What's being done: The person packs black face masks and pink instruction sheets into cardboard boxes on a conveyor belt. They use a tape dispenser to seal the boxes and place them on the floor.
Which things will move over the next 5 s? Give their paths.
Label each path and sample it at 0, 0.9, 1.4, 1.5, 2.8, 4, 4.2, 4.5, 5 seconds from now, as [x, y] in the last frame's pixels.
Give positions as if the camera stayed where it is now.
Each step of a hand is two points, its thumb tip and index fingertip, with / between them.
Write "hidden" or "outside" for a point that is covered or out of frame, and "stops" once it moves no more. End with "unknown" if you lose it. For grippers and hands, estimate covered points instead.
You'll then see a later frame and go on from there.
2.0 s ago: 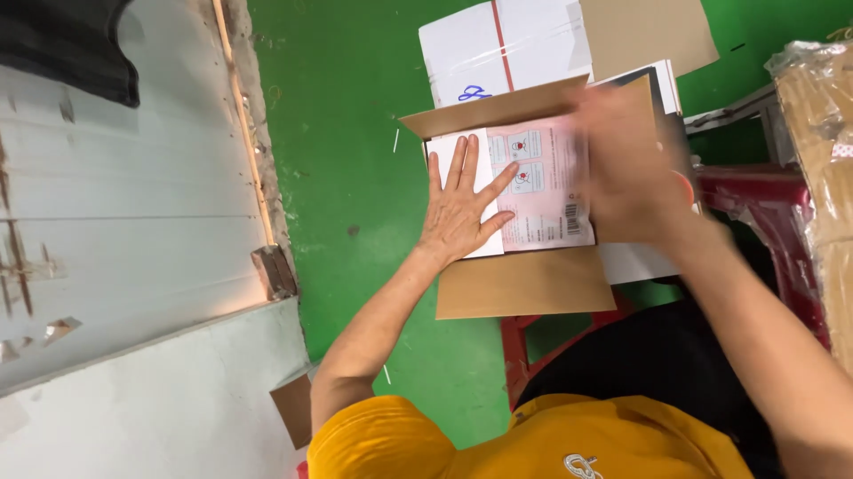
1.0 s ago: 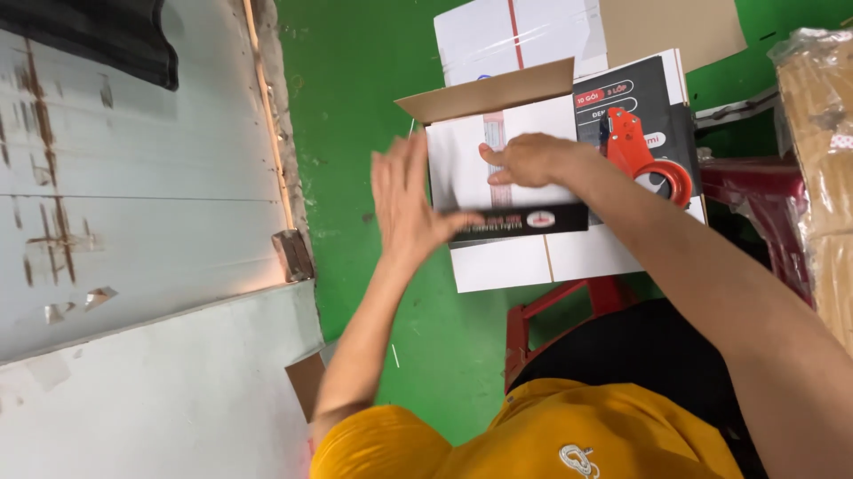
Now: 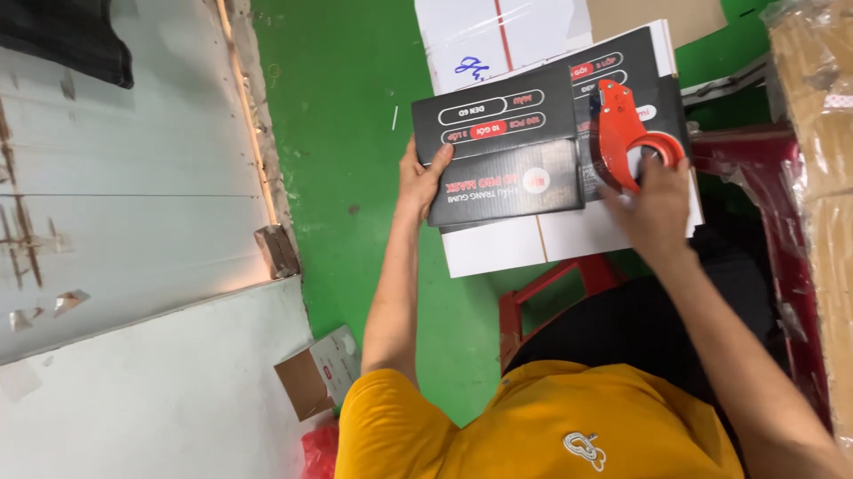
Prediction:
filled black mask box: [497, 146] [543, 158] [546, 155] [544, 152] [548, 159] [536, 67] outside hidden hidden
orange tape dispenser: [629, 140] [580, 171] [576, 160] [574, 158] [573, 155] [690, 307] [708, 287] outside outside
black and white mask carton: [586, 166] [586, 166] [586, 166] [586, 166] [586, 166] [586, 166] [586, 166] [586, 166] [614, 178]
left hand: [451, 146]/[429, 125] [530, 48]/[538, 46] [531, 79]/[536, 84] [516, 64]/[513, 72] [498, 117]/[501, 109] [538, 160]/[578, 68] outside [605, 227]/[614, 143] [545, 256]/[561, 210]
right hand: [606, 182]/[635, 154] [615, 202]/[610, 182] [606, 200]/[602, 181] [604, 203]/[601, 186] [593, 191]/[591, 178] [694, 364]/[735, 321] [717, 353]/[761, 308] outside outside

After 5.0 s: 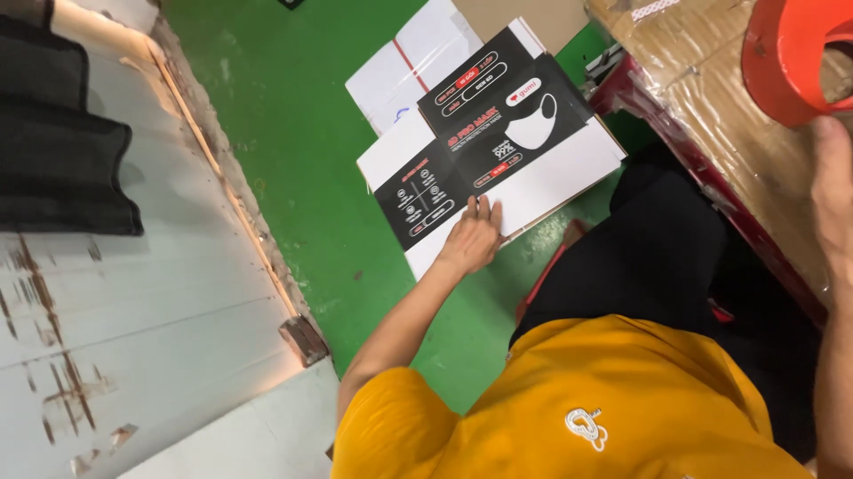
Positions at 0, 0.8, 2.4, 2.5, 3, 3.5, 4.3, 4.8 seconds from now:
orange tape dispenser: [800, 60] [794, 34] [794, 34] [794, 34] outside [427, 136] [404, 147] [412, 152]
black and white mask carton: [490, 149] [445, 145] hidden [454, 165] [437, 133] [435, 158] [458, 148] [439, 159]
left hand: [497, 242]/[492, 198] [406, 191]/[396, 141] unknown
right hand: [814, 131]/[815, 117] [463, 25]/outside [606, 164]/[612, 122] [830, 121]/outside [730, 52]/[725, 20] [438, 132]/[431, 120] [400, 155]/[410, 138] [432, 159]/[443, 129]

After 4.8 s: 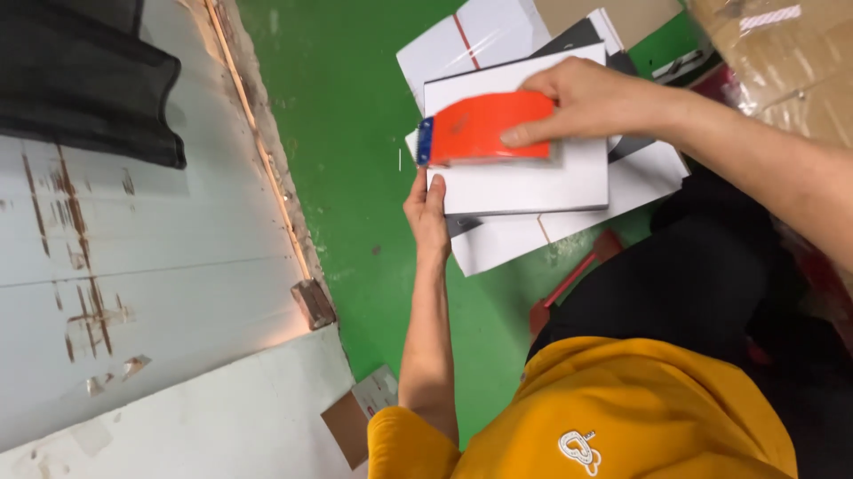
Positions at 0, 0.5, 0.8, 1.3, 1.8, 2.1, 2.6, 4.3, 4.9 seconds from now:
orange tape dispenser: [489, 129] [762, 105] [653, 91] outside outside outside outside [598, 92] hidden
black and white mask carton: [517, 140] [519, 123] [525, 123] [525, 117] [499, 96] [533, 83] [537, 113] hidden hidden
left hand: [439, 176]/[430, 155] [442, 161]/[415, 123] [494, 197]/[495, 123] [502, 220]/[507, 128] [477, 208]/[438, 140] [533, 229]/[529, 229] [523, 206]/[524, 177] unknown
right hand: [521, 139]/[530, 110] [727, 134]/[758, 87] [638, 152]/[660, 128] outside [622, 132]/[666, 58] [546, 173]/[545, 159] [531, 116]/[590, 29] [578, 125]/[580, 94] outside

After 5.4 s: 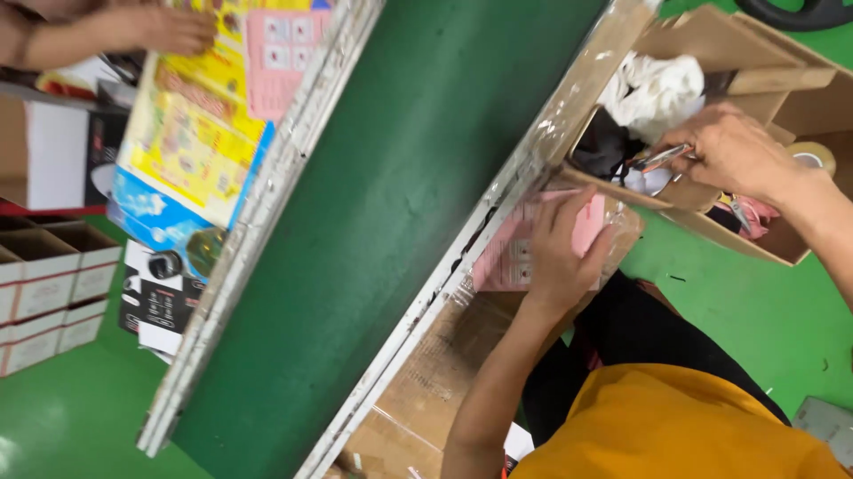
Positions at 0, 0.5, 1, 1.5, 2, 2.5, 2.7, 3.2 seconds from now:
silver and orange snack pouch: [662, 158] [607, 214] [669, 419] outside outside outside outside outside
left hand: [607, 226]/[587, 185] [625, 230]/[625, 213] [661, 394]/[690, 357] outside outside outside outside outside
right hand: [674, 168]/[666, 149] [754, 235]/[763, 196] [722, 427]/[737, 383] outside outside outside outside outside

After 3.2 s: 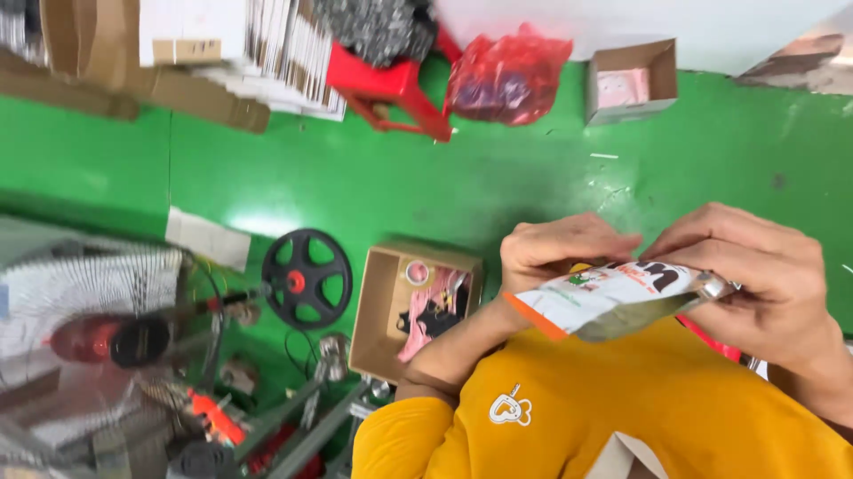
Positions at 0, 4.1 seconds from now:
silver and orange snack pouch: [616, 298] outside
left hand: [625, 288]/[629, 242] [840, 145]/[821, 163]
right hand: [660, 285]/[658, 251] outside

